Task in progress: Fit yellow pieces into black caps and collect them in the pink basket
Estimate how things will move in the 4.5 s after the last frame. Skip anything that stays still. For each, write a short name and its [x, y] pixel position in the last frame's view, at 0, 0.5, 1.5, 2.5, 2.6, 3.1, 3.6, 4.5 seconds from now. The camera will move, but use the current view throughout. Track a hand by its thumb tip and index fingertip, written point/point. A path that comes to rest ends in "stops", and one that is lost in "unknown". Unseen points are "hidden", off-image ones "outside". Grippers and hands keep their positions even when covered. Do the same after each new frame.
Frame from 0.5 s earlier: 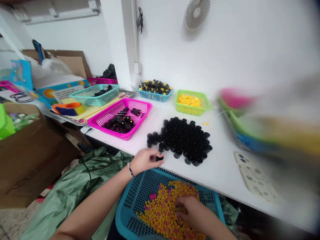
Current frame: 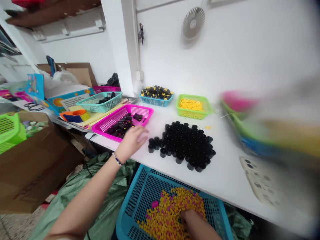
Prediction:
black cap: [163, 153] [159, 158] [159, 161] [160, 162] [160, 162] [160, 163] [160, 163] hidden
left hand: [147, 137]/[148, 130] [160, 163]/[160, 152] [161, 168]/[161, 149] [161, 169]/[161, 150] [161, 169]/[161, 150] [161, 171]/[161, 150] [160, 170]/[162, 158] [147, 134]/[148, 125]

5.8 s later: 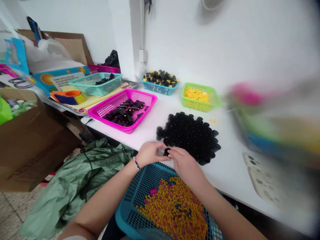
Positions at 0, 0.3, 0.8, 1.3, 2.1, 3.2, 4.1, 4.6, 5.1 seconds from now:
black cap: [166, 152] [166, 152] [167, 154] [144, 116] hidden hidden hidden hidden hidden
pair of black caps: hidden hidden [160, 133] [160, 133] [160, 135] [163, 149] [160, 151] [161, 151] [158, 149]
left hand: [170, 159]/[167, 150] [168, 159]/[166, 149] [170, 160]/[169, 150] [149, 124]/[142, 122] [161, 145]/[163, 128] [170, 159]/[160, 134] [162, 157]/[158, 140] [162, 156]/[156, 138] [162, 156]/[155, 135]
right hand: [173, 155]/[166, 152] [173, 162]/[167, 152] [184, 172]/[178, 158] [181, 216]/[177, 214] [181, 214]/[175, 213] [177, 197]/[176, 203] [160, 147]/[160, 150] [156, 146]/[155, 144] [150, 138]/[153, 138]

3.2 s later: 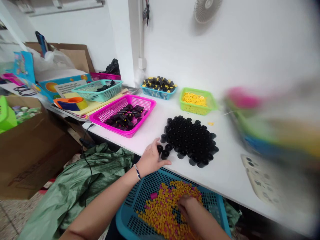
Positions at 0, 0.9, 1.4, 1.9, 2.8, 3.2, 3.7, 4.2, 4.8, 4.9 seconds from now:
pair of black caps: [162, 152] [160, 154] [161, 154] [158, 153] [142, 118] hidden hidden hidden hidden hidden
black cap: hidden hidden hidden hidden [168, 155] [168, 155] [164, 153] [162, 155] stops
left hand: [170, 162]/[160, 138] [162, 160]/[158, 144] [162, 159]/[155, 141] [162, 159]/[155, 139] [151, 127]/[143, 114] [170, 162]/[170, 149] [166, 161]/[164, 151] [164, 161]/[163, 147] stops
right hand: [178, 200]/[177, 208] [160, 150]/[159, 153] [156, 150]/[155, 148] [150, 142]/[152, 142] [191, 207]/[186, 209] [190, 211]/[187, 215] [175, 160]/[170, 165] [167, 155]/[163, 157] [165, 160]/[160, 157] [166, 158]/[160, 155]

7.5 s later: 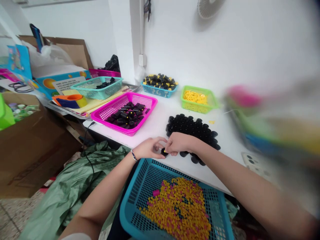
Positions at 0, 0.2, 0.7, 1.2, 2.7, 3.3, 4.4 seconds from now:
black cap: hidden hidden hidden hidden [173, 152] [166, 151] [165, 151]
left hand: [164, 159]/[167, 144] [164, 159]/[165, 147] [164, 158]/[165, 156] [165, 157]/[163, 157] [177, 157]/[175, 148] [169, 160]/[171, 142] [170, 160]/[170, 148]
right hand: [168, 152]/[169, 155] [168, 152]/[170, 154] [167, 152]/[167, 153] [166, 152]/[169, 153] [184, 196]/[180, 198] [172, 149]/[167, 151] [177, 158]/[171, 147]

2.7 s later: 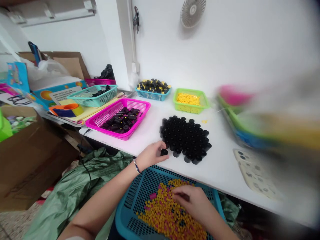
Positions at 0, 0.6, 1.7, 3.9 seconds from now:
black cap: [164, 153] [158, 152] [157, 153] hidden
left hand: [168, 157]/[166, 148] [161, 161]/[162, 143] [161, 160]/[161, 149] [152, 144]/[156, 144]
right hand: [176, 195]/[172, 197] [163, 150]/[159, 152] [168, 158]/[161, 148] [170, 114]/[171, 113]

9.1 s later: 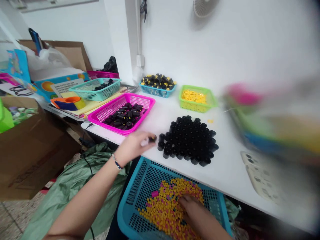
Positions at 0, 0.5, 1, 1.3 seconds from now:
black cap: [161, 146] [161, 146] [156, 149] [155, 150]
left hand: [154, 144]/[154, 136] [162, 152]/[164, 142] [158, 155]/[159, 139] [158, 157]/[158, 139]
right hand: [190, 213]/[178, 204] [191, 208]/[185, 211] [163, 154]/[159, 154] [158, 147]/[156, 151]

